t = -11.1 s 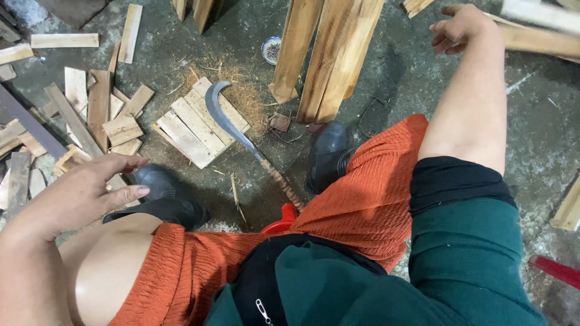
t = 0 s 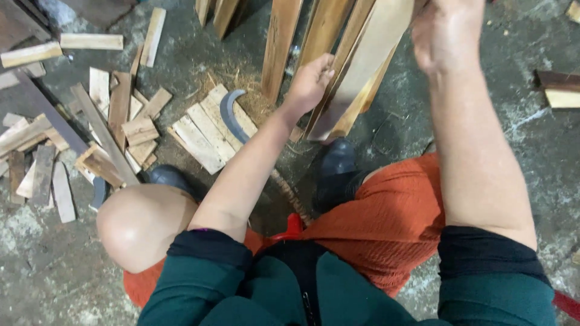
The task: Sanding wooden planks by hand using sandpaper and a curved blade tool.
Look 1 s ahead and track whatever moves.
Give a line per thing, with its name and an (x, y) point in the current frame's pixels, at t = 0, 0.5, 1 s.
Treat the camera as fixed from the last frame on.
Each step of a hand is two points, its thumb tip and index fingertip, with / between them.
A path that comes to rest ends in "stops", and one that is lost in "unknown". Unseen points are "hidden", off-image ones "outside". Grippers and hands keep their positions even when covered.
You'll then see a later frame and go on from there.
bundle of long wooden planks: (362, 68) (354, 75) (345, 75)
left hand: (331, 71)/(340, 66) (320, 76)/(332, 72) (324, 80)/(321, 83)

